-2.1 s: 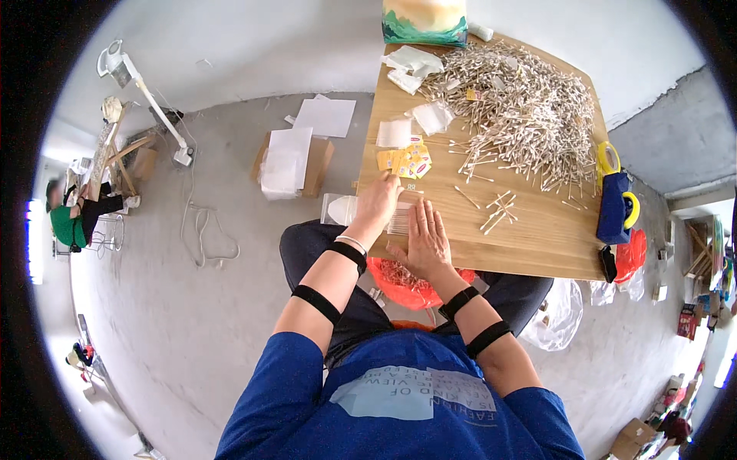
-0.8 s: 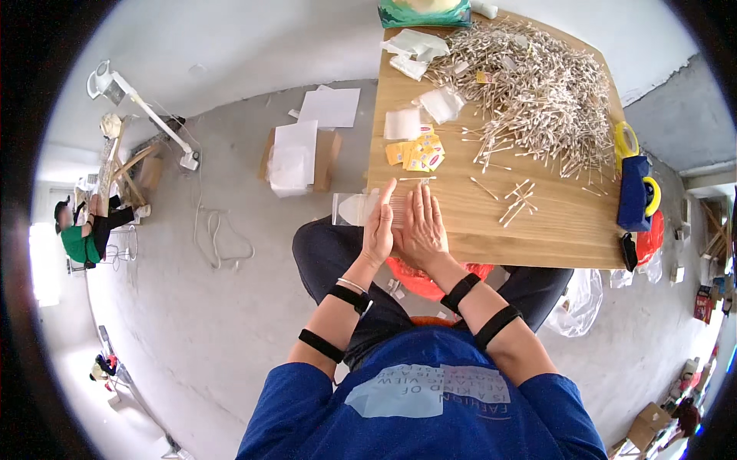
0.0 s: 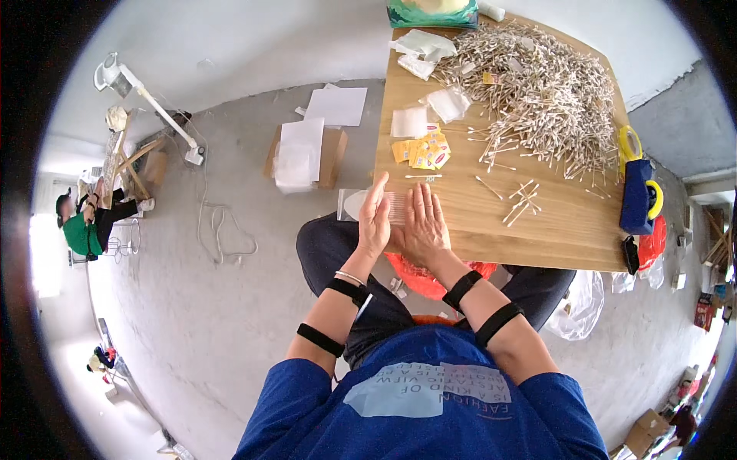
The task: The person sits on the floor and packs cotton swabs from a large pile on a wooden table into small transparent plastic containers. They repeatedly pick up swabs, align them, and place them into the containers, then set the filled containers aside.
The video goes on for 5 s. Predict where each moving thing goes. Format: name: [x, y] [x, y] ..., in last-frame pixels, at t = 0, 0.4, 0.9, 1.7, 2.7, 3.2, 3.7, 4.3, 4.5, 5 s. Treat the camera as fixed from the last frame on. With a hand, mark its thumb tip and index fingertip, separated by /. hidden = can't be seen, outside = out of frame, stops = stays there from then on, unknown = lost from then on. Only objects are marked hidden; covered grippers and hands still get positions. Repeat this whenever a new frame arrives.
small clear plastic bag: [351, 205] [351, 205] [351, 205] [351, 205] [361, 207] [366, 206] [354, 205] [357, 204] [359, 205] [371, 206]
bunch of cotton swabs: [398, 207] [396, 207] [397, 207] [395, 208] [377, 208] [373, 208] [363, 207] [363, 204] [364, 205] [377, 205]
left hand: [387, 197]/[386, 176] [385, 191]/[388, 173] [386, 196]/[390, 178] [381, 193]/[387, 178] [367, 222]/[366, 182] [370, 220]/[369, 186] [350, 198]/[350, 181] [353, 192]/[366, 194] [357, 189]/[367, 197] [361, 188]/[368, 198]
right hand: [395, 226]/[412, 191] [390, 224]/[411, 191] [389, 225]/[408, 192] [388, 226]/[409, 192] [382, 230]/[399, 193] [373, 228]/[388, 192] [365, 228]/[381, 190] [356, 226]/[375, 187] [355, 227]/[373, 187] [398, 190]/[414, 163]

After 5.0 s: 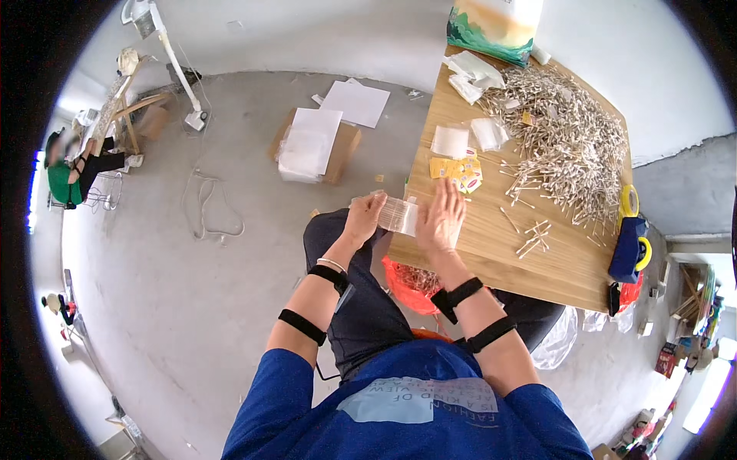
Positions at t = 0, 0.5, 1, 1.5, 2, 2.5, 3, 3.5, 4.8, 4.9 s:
yellow label card: hidden [465, 182] [438, 201] [406, 217] [401, 217] [393, 218] stops
single cotton swab: [453, 197] [453, 197] [453, 197] [453, 197] [453, 197] [453, 197] [453, 197] [453, 197] [463, 242] [464, 246]
left hand: [382, 194]/[385, 205] [382, 194]/[382, 209] [382, 194]/[383, 209] [386, 197]/[387, 205] [388, 196]/[386, 206] [386, 194]/[381, 211] [386, 195]/[386, 208] [387, 193]/[387, 209] [447, 241]/[449, 234] [450, 244]/[451, 240]
right hand: [421, 204]/[443, 181] [464, 186]/[476, 176] [444, 196]/[444, 191] [413, 215]/[416, 207] [409, 209]/[412, 200] [400, 207]/[402, 193] [399, 205]/[402, 192] [388, 256]/[415, 220] [462, 245]/[470, 232] [483, 245]/[508, 231]

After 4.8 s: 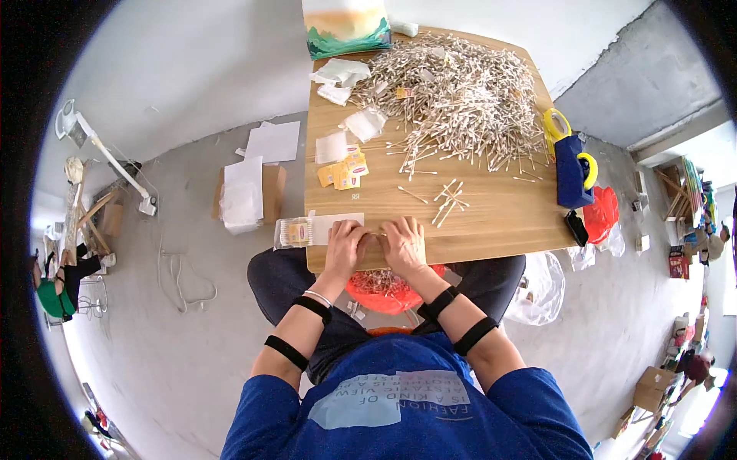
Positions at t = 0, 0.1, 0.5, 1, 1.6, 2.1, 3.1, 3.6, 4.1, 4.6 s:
bunch of cotton swabs: [449, 201] [449, 201] [430, 201] [370, 227] [373, 226] [378, 223] [380, 220] [384, 222] [372, 225] [375, 222]
left hand: [367, 237]/[365, 230] [371, 240]/[369, 235] [374, 242]/[371, 239] [375, 240]/[366, 221] [375, 237]/[362, 212] [381, 238]/[357, 209] [381, 236]/[367, 209] [383, 238]/[370, 214] [385, 243]/[365, 213] [377, 231]/[350, 202]
right hand: [384, 236]/[386, 222] [405, 229]/[423, 206] [423, 206]/[426, 190] [384, 228]/[374, 213] [387, 226]/[383, 215] [395, 207]/[394, 202] [418, 218]/[419, 214] [413, 207]/[414, 202] [383, 213]/[380, 207] [395, 222]/[395, 215]

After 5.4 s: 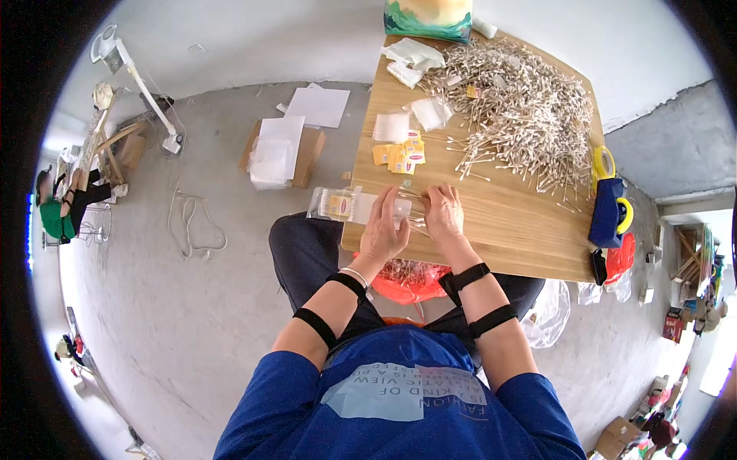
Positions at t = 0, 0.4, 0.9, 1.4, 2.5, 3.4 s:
loose cluster of cotton swabs: hidden hidden [478, 164] [455, 174] [476, 177] [476, 177]
left hand: [403, 220]/[393, 187] [413, 220]/[408, 188] [420, 229]/[415, 203] [419, 230]/[415, 205] [418, 227]/[412, 203] [414, 227]/[410, 197]
right hand: [426, 199]/[427, 194] [447, 230]/[448, 227] [470, 179]/[466, 156] [452, 183]/[451, 170] [433, 208]/[436, 203] [440, 236]/[439, 230]

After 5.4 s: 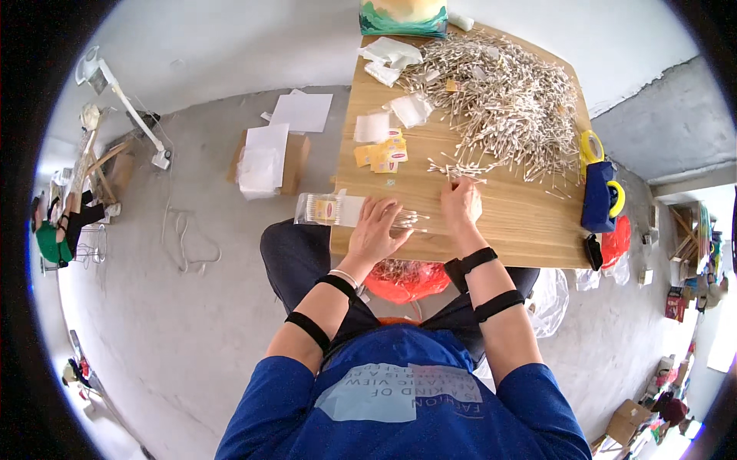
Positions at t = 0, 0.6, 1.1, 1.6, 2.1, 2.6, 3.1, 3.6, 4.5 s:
bunch of cotton swabs: [408, 220] [394, 215] [387, 213] [395, 216] [391, 215] stops
left hand: [407, 231]/[399, 205] [383, 214]/[376, 185] [376, 211]/[372, 191] [372, 209]/[370, 189] [378, 213]/[376, 192] [370, 207]/[372, 187] stops
right hand: [444, 186]/[453, 188] [409, 213]/[407, 199] [384, 239]/[402, 202] [415, 220]/[430, 192] [404, 221]/[411, 191] [405, 216]/[403, 190] [403, 218]/[397, 195] [399, 231]/[392, 207] [399, 214]/[399, 198]

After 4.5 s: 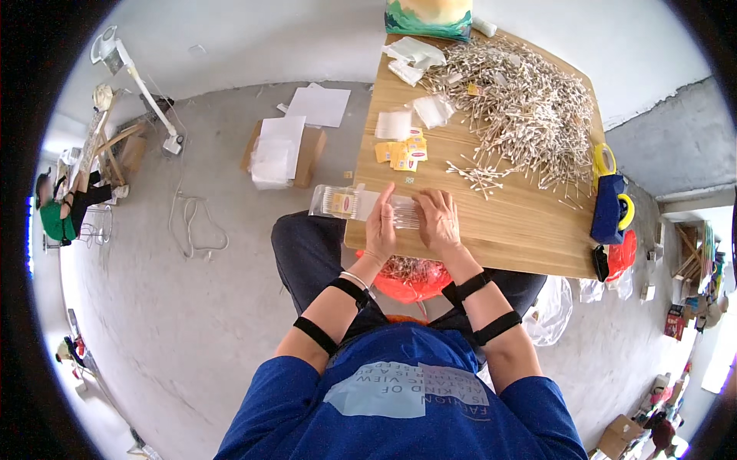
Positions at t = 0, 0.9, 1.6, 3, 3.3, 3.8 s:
loose cluster of cotton swabs: [481, 176] [481, 176] [481, 176] [471, 179] [464, 184] [459, 184]
right hand: [415, 213]/[416, 197] [395, 239]/[408, 202] [416, 208]/[428, 185] [456, 198]/[458, 191] [473, 207]/[475, 196] [476, 206]/[476, 203]

